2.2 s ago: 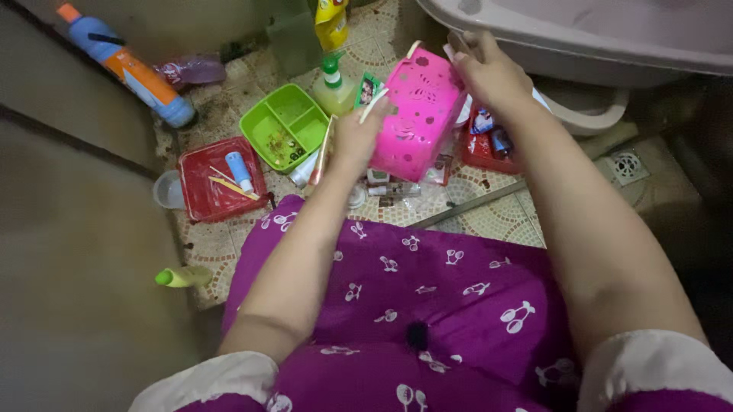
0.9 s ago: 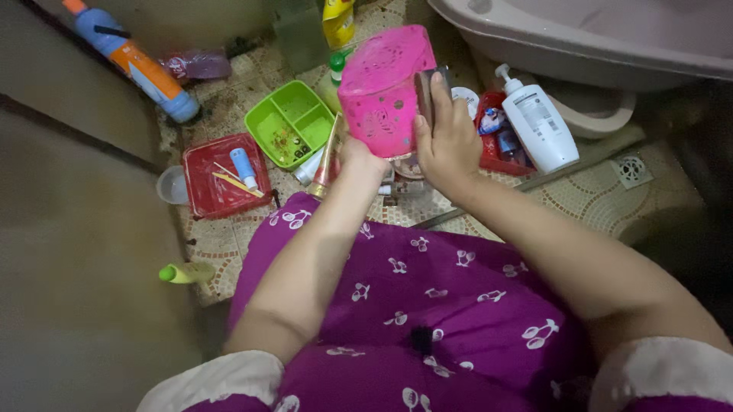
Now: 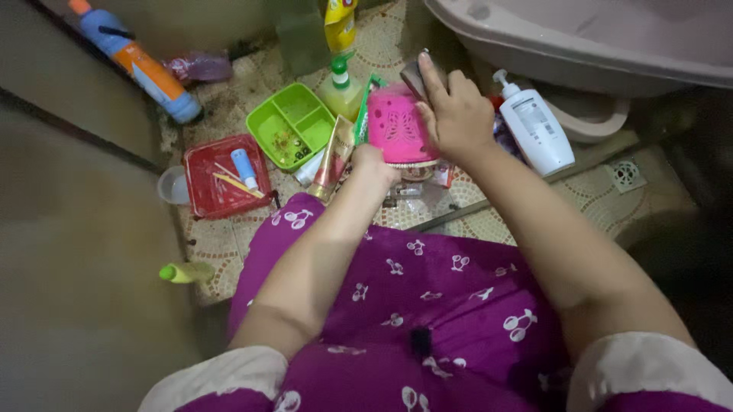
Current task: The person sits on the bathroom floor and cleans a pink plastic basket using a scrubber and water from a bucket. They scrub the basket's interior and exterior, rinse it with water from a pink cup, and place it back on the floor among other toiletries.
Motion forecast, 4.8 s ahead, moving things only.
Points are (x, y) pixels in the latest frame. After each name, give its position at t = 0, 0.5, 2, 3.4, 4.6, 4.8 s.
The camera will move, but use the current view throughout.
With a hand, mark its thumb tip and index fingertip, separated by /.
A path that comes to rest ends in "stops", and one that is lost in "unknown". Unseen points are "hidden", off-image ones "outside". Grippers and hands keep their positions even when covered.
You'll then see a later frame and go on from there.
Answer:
pink perforated plastic basket: (400, 124) (389, 98) (411, 106) (430, 119) (398, 105) (412, 113)
dark scrub brush: (418, 78) (408, 135) (468, 81) (482, 59) (415, 112) (437, 76)
left hand: (370, 140)/(389, 123) (353, 100)/(373, 81) (384, 137)/(399, 132) (376, 114)/(392, 130) (410, 133)/(395, 101) (422, 142)/(409, 102)
right hand: (412, 110)/(418, 59) (404, 161)/(385, 142) (458, 93)/(468, 55) (473, 71)/(488, 45) (420, 125)/(427, 91) (425, 95)/(435, 60)

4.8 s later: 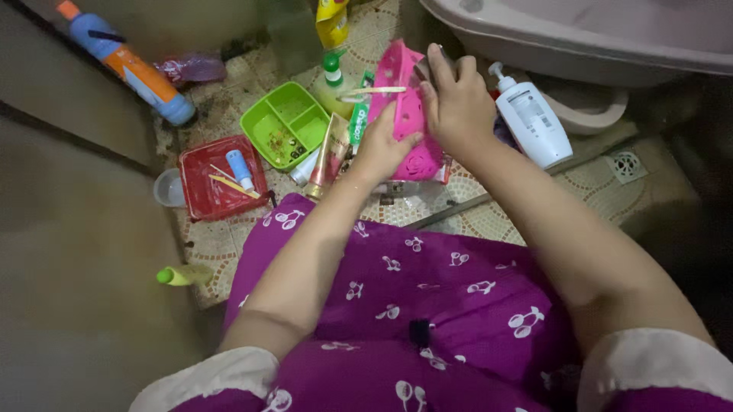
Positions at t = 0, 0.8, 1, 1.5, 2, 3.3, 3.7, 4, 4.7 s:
pink perforated plastic basket: (407, 110) (410, 113) (401, 111) (417, 105) (408, 100) (410, 126) (405, 126) (407, 127) (409, 132)
dark scrub brush: (431, 71) (463, 54) (419, 95) (402, 98) (408, 103) (424, 118) (421, 107) (440, 89) (435, 72)
left hand: (417, 139)/(403, 99) (421, 153)/(418, 115) (408, 140)/(410, 109) (414, 129)/(412, 113) (400, 130)/(398, 108) (412, 142)/(411, 121) (420, 152)/(418, 135) (437, 163)/(440, 150) (435, 177)/(430, 171)
right hand: (419, 91)/(428, 55) (457, 59)/(472, 30) (419, 106)/(432, 76) (405, 111)/(420, 84) (410, 114)/(426, 82) (419, 142)/(425, 98) (417, 125)/(441, 85) (433, 91)/(448, 66) (437, 72)/(444, 54)

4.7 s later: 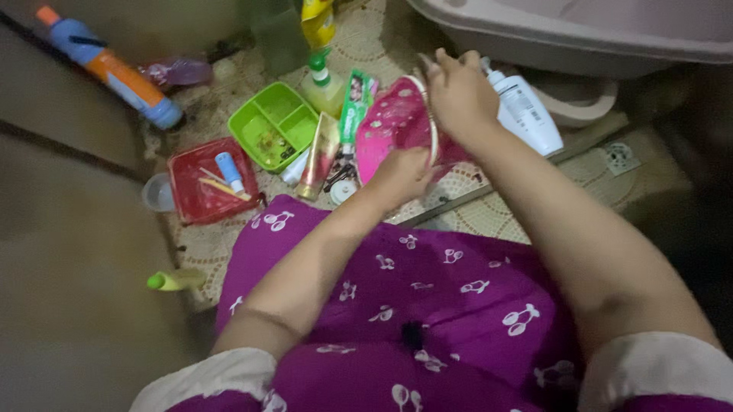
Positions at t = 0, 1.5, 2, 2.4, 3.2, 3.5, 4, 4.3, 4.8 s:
pink perforated plastic basket: (404, 128) (410, 99) (401, 129) (401, 107) (387, 92) (386, 94) (386, 96) (398, 93) (399, 89)
dark scrub brush: (428, 66) hidden (442, 101) (453, 82) (416, 98) (410, 105) (397, 100) (409, 86) (412, 93)
left hand: (432, 173)/(427, 167) (422, 134)/(420, 120) (410, 145)/(422, 130) (408, 119)/(408, 108) (408, 120)/(413, 111) (408, 131)/(412, 112) (421, 139)/(424, 126) (434, 152)/(436, 132) (424, 140)/(427, 129)
right hand: (431, 66)/(438, 48) (456, 91)/(456, 71) (430, 116)/(444, 86) (446, 96)/(465, 58) (415, 113)/(432, 74) (415, 109)/(431, 71) (407, 106)/(408, 81) (410, 95)/(416, 61) (416, 107)/(423, 70)

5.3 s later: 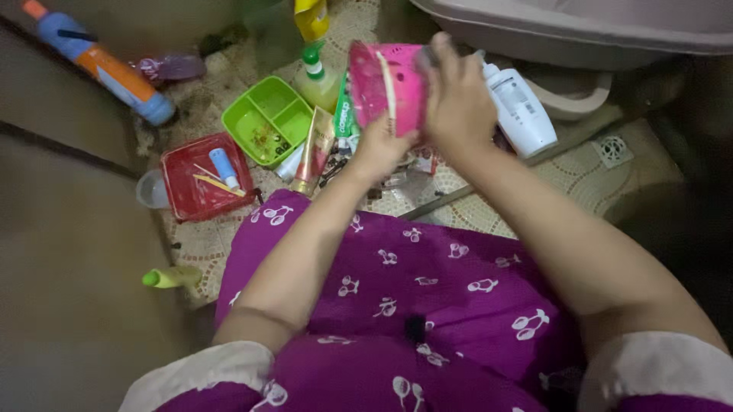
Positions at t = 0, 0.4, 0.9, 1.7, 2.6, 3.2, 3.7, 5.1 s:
pink perforated plastic basket: (392, 89) (388, 67) (409, 112) (412, 128) (407, 131) (411, 130) (401, 137) (401, 121)
dark scrub brush: (431, 59) (454, 89) (467, 118) (420, 91) (422, 88) (455, 76) (423, 107) (446, 94)
left hand: (415, 136)/(416, 123) (404, 144)/(413, 138) (424, 142)/(419, 132) (407, 111)/(406, 110) (407, 113)/(408, 103) (424, 127)/(426, 118) (427, 136)/(428, 126) (421, 125)/(424, 115)
right hand: (429, 81)/(442, 45) (423, 109)/(460, 78) (464, 86)/(476, 94) (421, 103)/(430, 69) (425, 90)/(437, 66) (451, 66)/(462, 55) (422, 119)/(424, 89) (432, 96)/(447, 80)

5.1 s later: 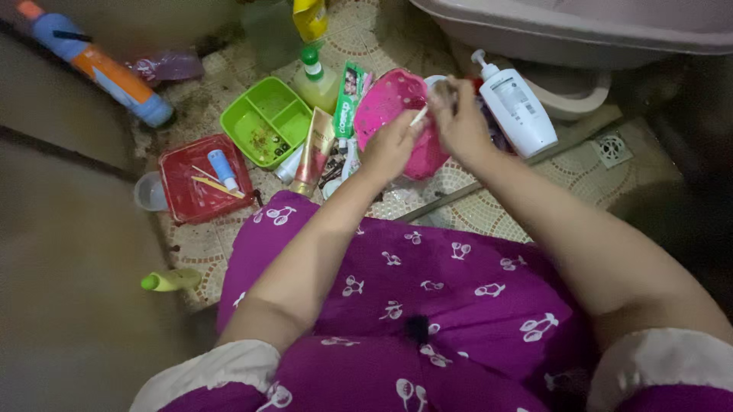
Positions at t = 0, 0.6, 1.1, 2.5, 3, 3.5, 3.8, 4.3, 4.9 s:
pink perforated plastic basket: (400, 122) (400, 114) (382, 88) (379, 130) (382, 146) (397, 154) (406, 152) (410, 139) (428, 118)
dark scrub brush: (444, 96) (444, 93) (457, 83) (429, 100) (423, 100) (425, 93) (457, 74) (440, 76) (446, 79)
left hand: (420, 126)/(422, 116) (420, 138)/(421, 140) (432, 144)/(426, 147) (413, 133)/(415, 127) (413, 125)/(413, 121) (413, 128)/(416, 118) (414, 124)/(419, 111) (407, 102)/(411, 88) (423, 98)/(408, 88)
right hand: (431, 98)/(445, 82) (435, 86)/(442, 71) (437, 80)/(450, 69) (421, 109)/(432, 86) (422, 105)/(433, 74) (417, 97)/(431, 68) (450, 62)/(469, 50) (430, 102)/(446, 37) (442, 106)/(444, 41)

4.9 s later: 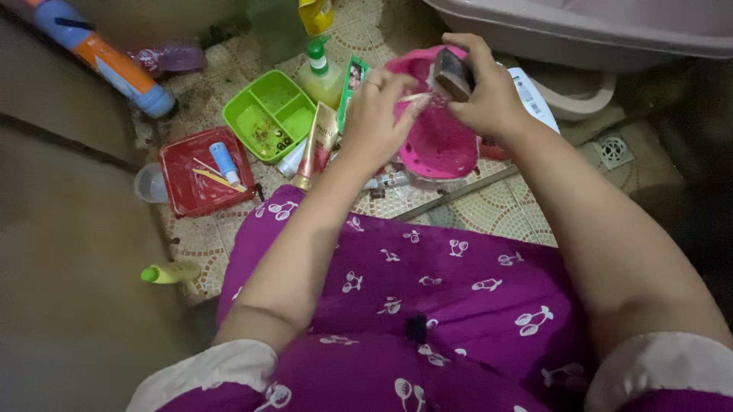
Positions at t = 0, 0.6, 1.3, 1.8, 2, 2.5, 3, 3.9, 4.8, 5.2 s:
pink perforated plastic basket: (433, 114) (407, 100) (412, 124) (433, 114) (434, 118) (431, 59) (383, 58) (361, 71) (380, 63) (388, 66)
dark scrub brush: (451, 76) (426, 88) (445, 79) (494, 65) (505, 74) (527, 55) (482, 66) (433, 77) (468, 81) (474, 87)
left hand: (429, 95)/(413, 84) (422, 122)/(423, 116) (427, 131)/(429, 135) (408, 98)/(415, 114) (399, 90)/(407, 104) (377, 83)/(307, 70) (378, 96)/(375, 91) (365, 108)/(379, 108) (382, 104)/(376, 105) (401, 106)/(354, 100)
right hand: (447, 103)/(450, 37) (425, 94)/(435, 54) (430, 78)/(442, 58) (460, 94)/(509, 45) (488, 100)/(516, 64) (497, 83)/(524, 53) (451, 75)/(485, 48) (418, 90)/(441, 52) (451, 85)/(473, 76) (449, 110)/(468, 95)

